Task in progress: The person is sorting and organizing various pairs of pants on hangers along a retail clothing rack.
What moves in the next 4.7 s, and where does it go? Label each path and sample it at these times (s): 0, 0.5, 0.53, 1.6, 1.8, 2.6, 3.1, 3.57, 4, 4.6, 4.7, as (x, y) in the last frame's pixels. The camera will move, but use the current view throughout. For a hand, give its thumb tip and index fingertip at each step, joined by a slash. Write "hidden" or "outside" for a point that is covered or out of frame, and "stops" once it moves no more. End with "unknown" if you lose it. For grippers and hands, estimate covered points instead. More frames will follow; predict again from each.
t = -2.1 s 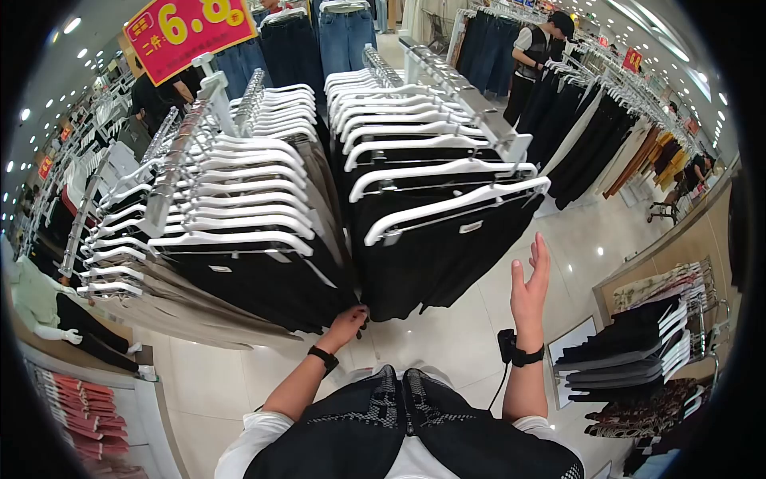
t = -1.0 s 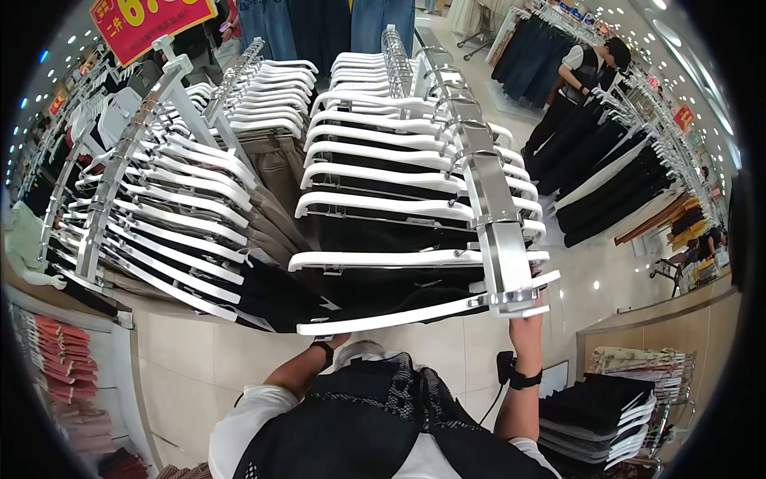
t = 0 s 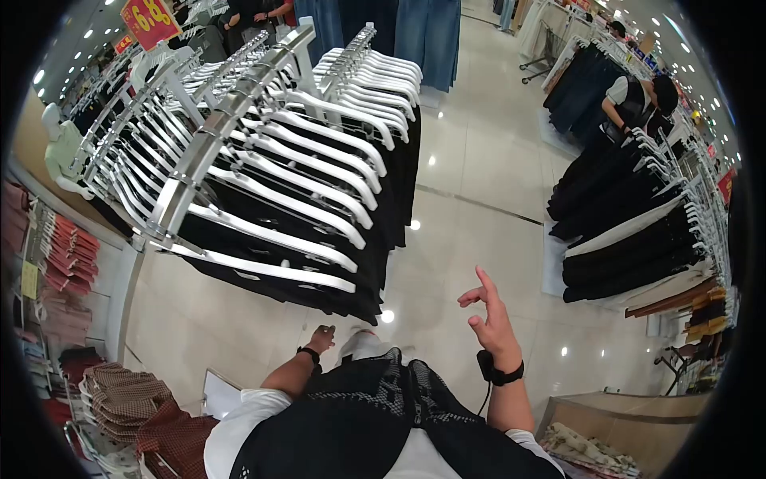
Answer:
black pants on white hanger: (273, 278) (273, 278) (273, 278) (259, 282) (320, 205) (276, 237) (241, 249) (240, 252) (258, 235) (286, 210) (287, 206)
black pants on white hanger: (281, 244) (281, 244) (281, 244) (281, 244) (281, 244) (281, 244) (255, 243) (255, 234) (251, 227) (258, 223) (258, 222)
black pants on white hanger: (299, 208) (299, 208) (299, 208) (299, 208) (299, 208) (299, 208) (286, 196) (274, 208) (270, 199) stops
black pants on white hanger: (309, 183) (309, 183) (309, 183) (309, 183) (309, 183) (309, 183) (288, 169) (300, 173) (291, 181) (285, 178) (285, 176)
black pants on white hanger: (314, 164) (314, 164) (314, 164) (314, 164) (314, 164) (314, 164) (296, 152) (302, 150) (307, 156) (301, 161) (301, 159)
black pants on white hanger: (321, 147) (321, 147) (321, 147) (321, 147) (321, 147) (321, 147) (308, 139) (315, 136) (316, 138) (322, 147) (323, 145)
left hand: (335, 326)/(328, 327) (367, 311)/(357, 293) (367, 311)/(357, 292) (300, 333)/(288, 326) (327, 303)/(286, 292) (320, 304)/(259, 324) (339, 281)/(328, 253) (355, 260)/(335, 222) (363, 231)/(335, 192) (367, 206)/(342, 166) (366, 207)/(340, 168)
right hand: (466, 321)/(479, 267) (461, 243)/(463, 213) (458, 236)/(459, 207) (391, 137)/(362, 104) (388, 137)/(363, 105) (372, 117)/(360, 87) (359, 224)/(322, 202) (355, 220)/(324, 178) (374, 187)/(340, 166) (385, 171)/(354, 147) (383, 173)/(354, 144)

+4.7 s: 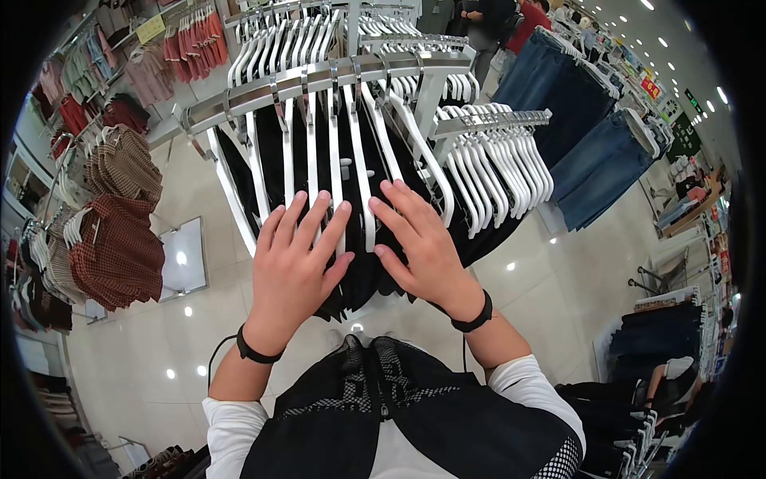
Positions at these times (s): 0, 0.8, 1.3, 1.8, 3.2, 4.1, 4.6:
black pants on white hanger: (235, 198) (238, 182) stops
black pants on white hanger: (290, 170) (298, 167) (297, 168) (301, 181) (302, 188) stops
black pants on white hanger: (314, 168) (320, 167) (319, 167) (322, 181) (322, 192) stops
black pants on white hanger: (336, 168) (341, 176) (340, 176) (340, 187) stops
black pants on white hanger: (389, 153) (382, 171) (382, 172) (380, 175) (379, 179) (380, 181) (394, 178)
black pants on white hanger: (431, 162) (399, 160) (398, 160) (397, 163) (395, 162) (399, 163) (408, 159)
left hand: (340, 254)/(344, 205) (332, 244)/(330, 203) (332, 244)/(330, 204) (325, 251)/(292, 201) (329, 254)/(304, 210) unknown
right hand: (384, 245)/(376, 198) (368, 247)/(406, 179) (373, 241)/(406, 179) (379, 241)/(404, 178) (371, 245)/(398, 180) (380, 242)/(403, 182) (402, 237)/(415, 183)

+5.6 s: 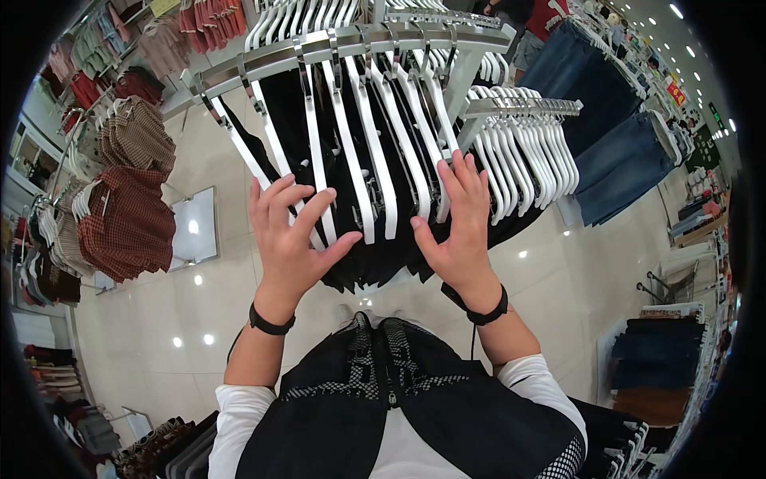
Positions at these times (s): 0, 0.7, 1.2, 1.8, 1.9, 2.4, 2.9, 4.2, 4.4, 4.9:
black pants on white hanger: (245, 156) (241, 160) (232, 175) (225, 206) (227, 207) (259, 228) (234, 264) (197, 251) (198, 252) (207, 263)
black pants on white hanger: (278, 150) (275, 155) (266, 181) (270, 199) (270, 199) (285, 192) (272, 195) (245, 254) (267, 261) (322, 294)
black pants on white hanger: (318, 162) (320, 175) (320, 175) (320, 150) (322, 144) (315, 138) (324, 135) stops
black pants on white hanger: (356, 168) (356, 168) (356, 168) (349, 142) (350, 140) (341, 136) stops
black pants on white hanger: (381, 165) (381, 165) (381, 165) (360, 141) (363, 139) (364, 146) (390, 155) stops
black pants on white hanger: (410, 158) (409, 159) (414, 157) (400, 145) (401, 143) (410, 154) stops
black pants on white hanger: (448, 129) (449, 130) (452, 130) (455, 155) stops
left hand: (354, 232)/(328, 194) (315, 240)/(296, 199) (267, 254)/(237, 210) (203, 252)/(209, 194) (185, 220)/(218, 175) (245, 162)/(262, 155) (219, 264)/(231, 254) (179, 252)/(180, 244) (165, 251)/(168, 246) (154, 263)/(143, 261)
right hand: (418, 218)/(442, 163) (411, 225)/(440, 168) (426, 217)/(444, 166) (329, 231)/(323, 202) (332, 221)/(330, 200) (271, 230)/(306, 203) (293, 195)/(275, 139) (326, 262)/(300, 227) (367, 283)/(347, 256) (434, 302)/(428, 286)

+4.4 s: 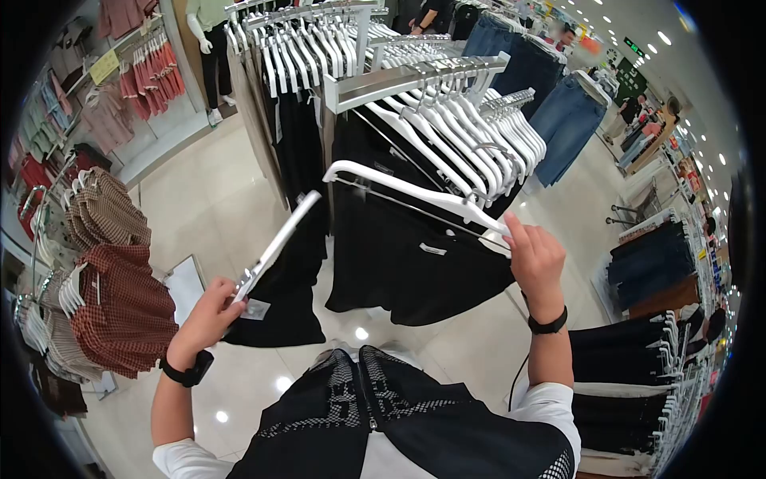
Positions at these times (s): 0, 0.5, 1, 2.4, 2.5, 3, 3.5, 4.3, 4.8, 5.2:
black pants on white hanger: (285, 293) (309, 299) (306, 320) (333, 296) (334, 294) (358, 290) (372, 304) (350, 300) (357, 303) (377, 242)
black pants on white hanger: (413, 254) (458, 265) (478, 256) (437, 302) (449, 304) (480, 280) (484, 261) (435, 283) (414, 255) (407, 167)
left hand: (242, 305)/(240, 300) (237, 321)/(221, 324) (195, 352)/(194, 369) (298, 320)/(286, 327) (289, 316)/(273, 322) (269, 286)/(253, 290) (276, 316)/(262, 321) (302, 345)/(304, 343) (369, 254)/(358, 242) (391, 167)/(374, 171)
right hand: (503, 232)/(507, 208) (533, 234)/(541, 215) (563, 217)/(569, 202) (502, 290)/(520, 269) (514, 286)/(534, 266) (552, 248)/(569, 228) (553, 235)/(561, 219) (499, 275)/(499, 255) (468, 258)/(466, 231) (424, 189)/(426, 165)

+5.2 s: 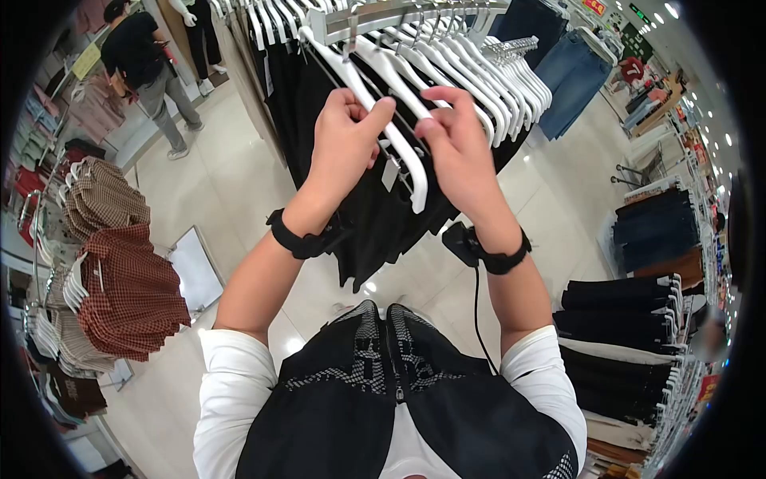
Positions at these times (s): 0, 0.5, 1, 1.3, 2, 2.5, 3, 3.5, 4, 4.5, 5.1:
black pants on white hanger: (377, 180) (361, 156) (382, 133) stops
black pants on white hanger: (407, 102) (397, 125) stops
black pants on white hanger: (449, 86) (449, 86) (449, 86) (449, 86) (449, 86) (449, 86) (449, 86) (449, 86) (413, 124) (402, 129) (403, 123)
black pants on white hanger: (521, 79) (521, 79) (521, 79) (521, 79) (521, 79) (521, 79) (521, 79) (517, 81) (505, 72) (503, 82) (519, 98)
left hand: (388, 99)/(370, 106) (357, 123)/(354, 122) (390, 280)/(381, 275) (407, 286)/(399, 287) (384, 289)/(384, 285) (405, 235)/(401, 230) (434, 233)/(426, 236) (452, 246)/(442, 252) (428, 200)/(413, 188) (430, 192)/(418, 176) (457, 201)/(436, 192)
right hand: (427, 121)/(428, 97) (431, 145)/(443, 108) (482, 242)/(481, 227) (506, 231)/(503, 218) (515, 177)/(513, 154) (524, 133)/(507, 92) (509, 152)/(485, 97) (528, 140)/(513, 71) (513, 115)/(507, 72) (505, 89)/(504, 60) (528, 95)/(523, 64)

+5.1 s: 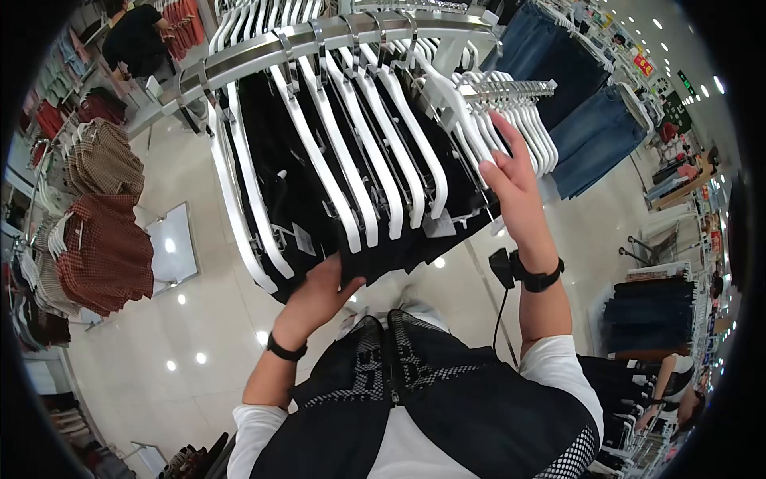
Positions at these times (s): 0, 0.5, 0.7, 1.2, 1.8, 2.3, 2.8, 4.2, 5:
black pants on white hanger: (425, 153) (425, 153) (429, 143) (411, 178) (427, 250) (403, 286) (424, 301) (399, 276) (449, 279)
black pants on white hanger: (464, 168) (482, 212) (503, 219) (520, 224) (519, 229) (511, 250) (481, 306) (495, 270) (500, 251)
left hand: (361, 278)/(344, 260) (471, 234)/(466, 203) (473, 155)/(428, 132) (423, 120)/(406, 126) (425, 268)/(418, 267) (390, 316)/(377, 325) (398, 336)/(389, 332) (387, 321)/(385, 304) (469, 325)/(455, 307)
right hand: (481, 165)/(491, 116) (527, 213)/(522, 166) (542, 221)/(533, 177) (545, 227)/(533, 189) (552, 215)/(549, 200) (551, 216)/(548, 212) (529, 277)/(529, 284) (553, 262)/(556, 241) (537, 253)/(525, 234)

